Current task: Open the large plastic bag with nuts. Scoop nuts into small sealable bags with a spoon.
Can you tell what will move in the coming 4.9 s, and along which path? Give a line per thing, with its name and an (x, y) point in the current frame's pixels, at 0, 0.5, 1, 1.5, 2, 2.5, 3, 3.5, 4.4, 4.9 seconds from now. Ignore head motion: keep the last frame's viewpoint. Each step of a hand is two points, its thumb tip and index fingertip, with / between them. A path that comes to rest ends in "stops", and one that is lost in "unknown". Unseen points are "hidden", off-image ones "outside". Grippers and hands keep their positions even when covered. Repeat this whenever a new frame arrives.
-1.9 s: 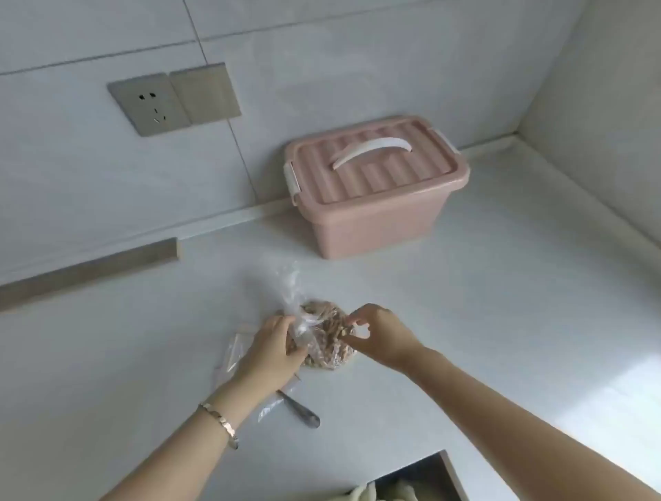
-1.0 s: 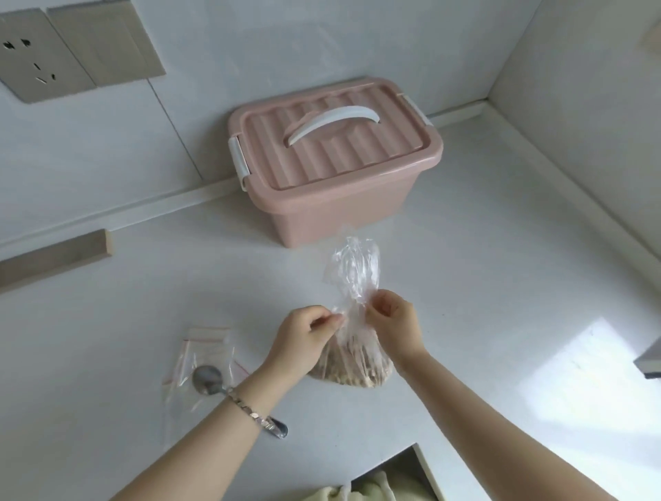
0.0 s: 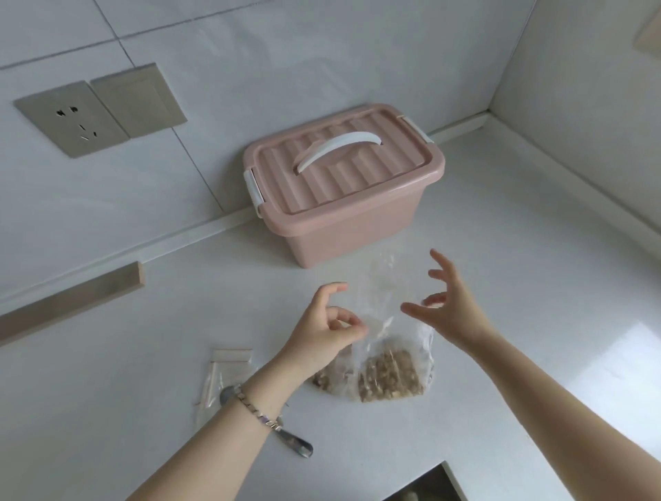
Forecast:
large clear plastic bag of nuts: (380, 356) (390, 357) (373, 372) (376, 373) (375, 365) (373, 365) (382, 353) (395, 335) stops
metal spoon: (283, 435) (283, 435) (283, 435) (283, 435) (283, 435) (283, 435) (283, 435) (283, 435) (344, 328) (391, 305)
small clear zip bag: hidden hidden hidden hidden hidden hidden hidden (212, 397) (299, 380) (357, 333)
left hand: (365, 327)/(354, 291) (349, 338)/(373, 316) (336, 331)/(315, 354) (312, 347)/(322, 347) (334, 360)/(360, 350) (329, 386)/(345, 338) (354, 373)/(354, 330) (231, 412)/(221, 404) (277, 386)/(276, 382) (381, 349)/(365, 357)
right hand: (401, 301)/(426, 252) (446, 312)/(414, 313) (426, 356)/(411, 366) (437, 347)/(402, 346) (411, 361)/(386, 336) (414, 373)/(393, 323) (415, 389)/(410, 322) (330, 394)/(318, 384) (334, 373)/(353, 371) (366, 350)/(387, 354)

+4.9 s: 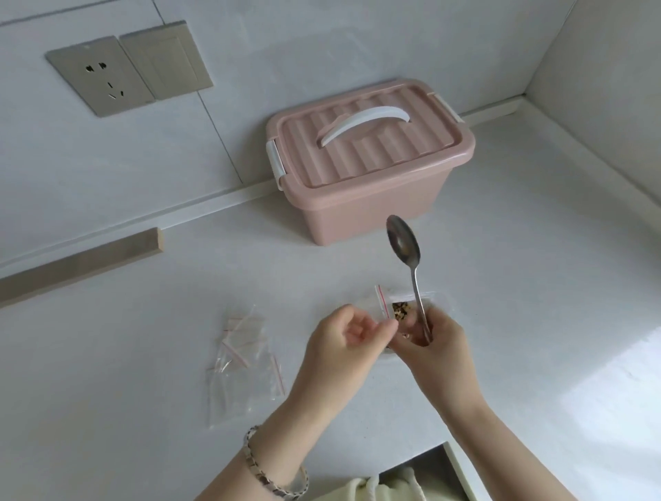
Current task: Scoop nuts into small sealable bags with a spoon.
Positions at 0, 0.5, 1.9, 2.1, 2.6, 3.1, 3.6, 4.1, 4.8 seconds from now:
metal spoon: (415, 279) (388, 305) (386, 312) (394, 302) (409, 289) (400, 297) (406, 299) (455, 336) (430, 333)
small clear zip bag: (374, 308) (395, 340) (392, 354) (390, 348) (383, 332) (380, 342) (386, 343) (337, 344) (332, 351)
left hand: (399, 324)/(380, 332) (406, 329)/(390, 337) (391, 340)/(395, 356) (395, 338)/(389, 354) (386, 324)/(367, 338) (376, 343)/(381, 309) (406, 364)/(384, 309) (354, 361)/(340, 323) (346, 364)/(329, 325)
right hand: (381, 326)/(402, 331) (380, 333)/(371, 338) (392, 337)/(383, 350) (390, 333)/(389, 357) (391, 321)/(396, 344) (399, 331)/(408, 355) (401, 339)/(404, 362) (478, 349)/(471, 358) (457, 336)/(443, 337)

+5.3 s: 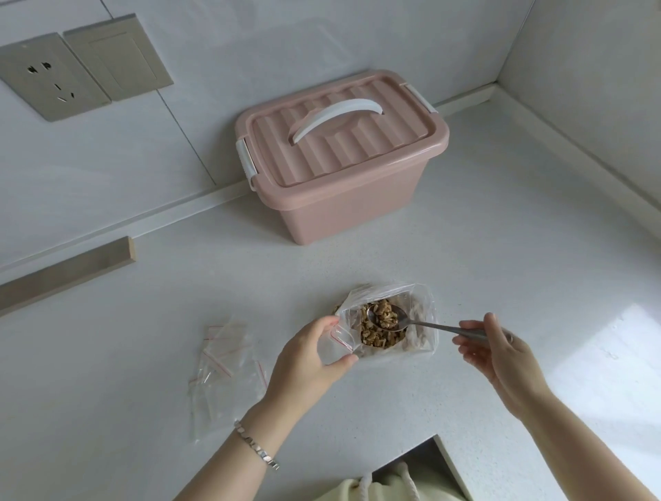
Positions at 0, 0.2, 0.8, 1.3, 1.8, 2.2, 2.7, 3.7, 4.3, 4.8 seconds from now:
metal spoon: (429, 325) (426, 313) (365, 338) (420, 330) (401, 340) (415, 347) (403, 336) (404, 343) (421, 348) (401, 342)
small clear zip bag: (338, 342) (346, 333) (338, 350) (324, 361) (333, 360) stops
left hand: (357, 355)/(342, 316) (364, 349)/(348, 310) (355, 359)/(344, 324) (341, 370)/(320, 328) (355, 367)/(328, 327) (362, 379)/(331, 330) (360, 371)/(338, 329) (352, 377)/(330, 334) (353, 379)/(333, 333) (356, 375)/(335, 331)
right hand: (484, 312)/(457, 325) (485, 288)/(456, 307) (373, 319)/(384, 343) (444, 321)/(431, 331) (435, 330)/(417, 340) (462, 344)/(439, 353) (450, 299)/(430, 325) (431, 326)/(417, 341) (472, 340)/(448, 352) (449, 306)/(427, 333)

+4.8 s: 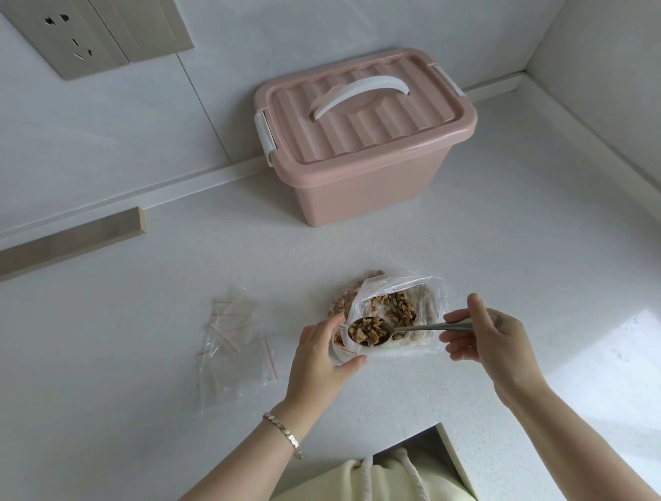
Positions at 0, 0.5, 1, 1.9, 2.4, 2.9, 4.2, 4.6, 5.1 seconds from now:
metal spoon: (415, 329) (370, 333) (438, 326) (416, 332) (423, 339) (415, 325) (409, 330) (434, 337) (394, 331)
small clear zip bag: (343, 346) (344, 344) (330, 355) (330, 351) (336, 350) (337, 342) (336, 344) (337, 345) (341, 349)
left hand: (365, 359)/(346, 314) (363, 354)/(341, 311) (350, 370)/(334, 346) (338, 364)/(334, 354) (349, 357)/(340, 335) (356, 355)/(341, 315) (360, 357)/(329, 311) (360, 359)/(339, 317) (360, 357)/(339, 311)
right hand: (468, 296)/(443, 321) (384, 314)/(388, 344) (482, 311)/(457, 323) (450, 310)/(432, 328) (469, 336)/(444, 345) (473, 290)/(447, 315) (446, 319)/(425, 332) (485, 329)/(460, 341) (430, 300)/(412, 323)

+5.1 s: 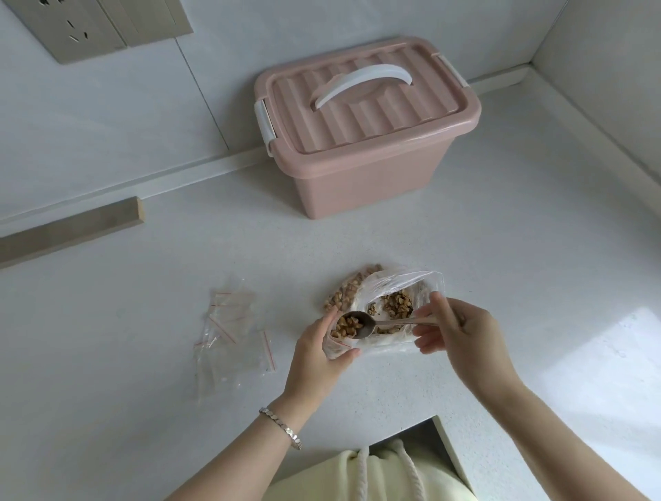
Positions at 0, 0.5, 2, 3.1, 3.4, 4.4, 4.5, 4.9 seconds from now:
metal spoon: (393, 323) (359, 336) (399, 330) (433, 319) (431, 316) (443, 324) (433, 316) (423, 339)
small clear zip bag: (339, 341) (336, 344) (340, 336) (312, 239) (313, 236) (309, 247) stops
small clear zip bag: (242, 358) (242, 358) (242, 358) (242, 358) (242, 358) (293, 301) (322, 286) (398, 289)
left hand: (358, 350)/(337, 304) (355, 354)/(337, 310) (356, 346)/(337, 304) (321, 231)/(304, 216) (321, 239)/(293, 209) (285, 314)/(289, 308) (315, 295)/(322, 283) (376, 280)/(386, 258)
right hand: (429, 293)/(411, 316) (372, 324)/(373, 347) (442, 307)/(421, 325) (481, 298)/(456, 319) (477, 297)/(453, 315) (469, 288)/(442, 312) (452, 260)/(424, 289) (384, 258)/(387, 291)

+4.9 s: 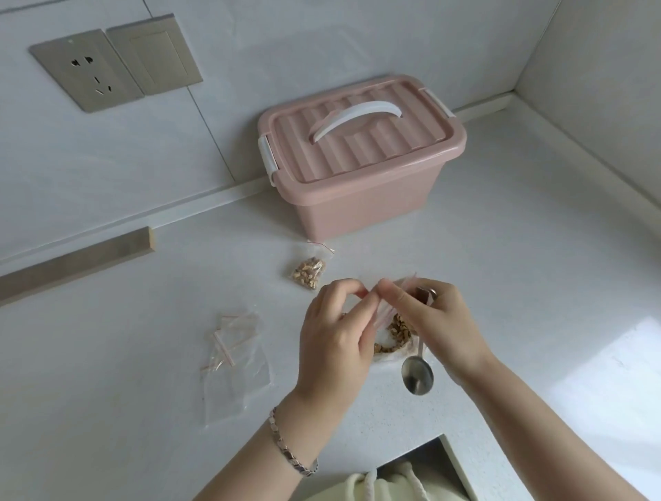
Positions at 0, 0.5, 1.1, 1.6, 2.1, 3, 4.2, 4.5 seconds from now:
metal spoon: (419, 353) (444, 374) (449, 373) (447, 342) (442, 379) (449, 387) (444, 323) (433, 324)
small clear zip bag: (388, 305) (392, 304) (396, 315) (388, 329) (397, 343) (370, 329) (335, 355) (331, 351)
left hand: (373, 299)/(381, 277) (402, 311)/(393, 285) (407, 310)/(405, 305) (397, 324)/(405, 330) (394, 339)/(389, 352) (412, 348)/(373, 277) (361, 375)/(330, 335) (355, 369)/(328, 322)
right hand: (378, 278)/(384, 308) (393, 289)/(392, 301) (404, 303)/(383, 314) (379, 342)/(372, 337) (394, 335)/(391, 347) (387, 323)/(391, 333) (466, 314)/(453, 328) (443, 335)/(436, 334)

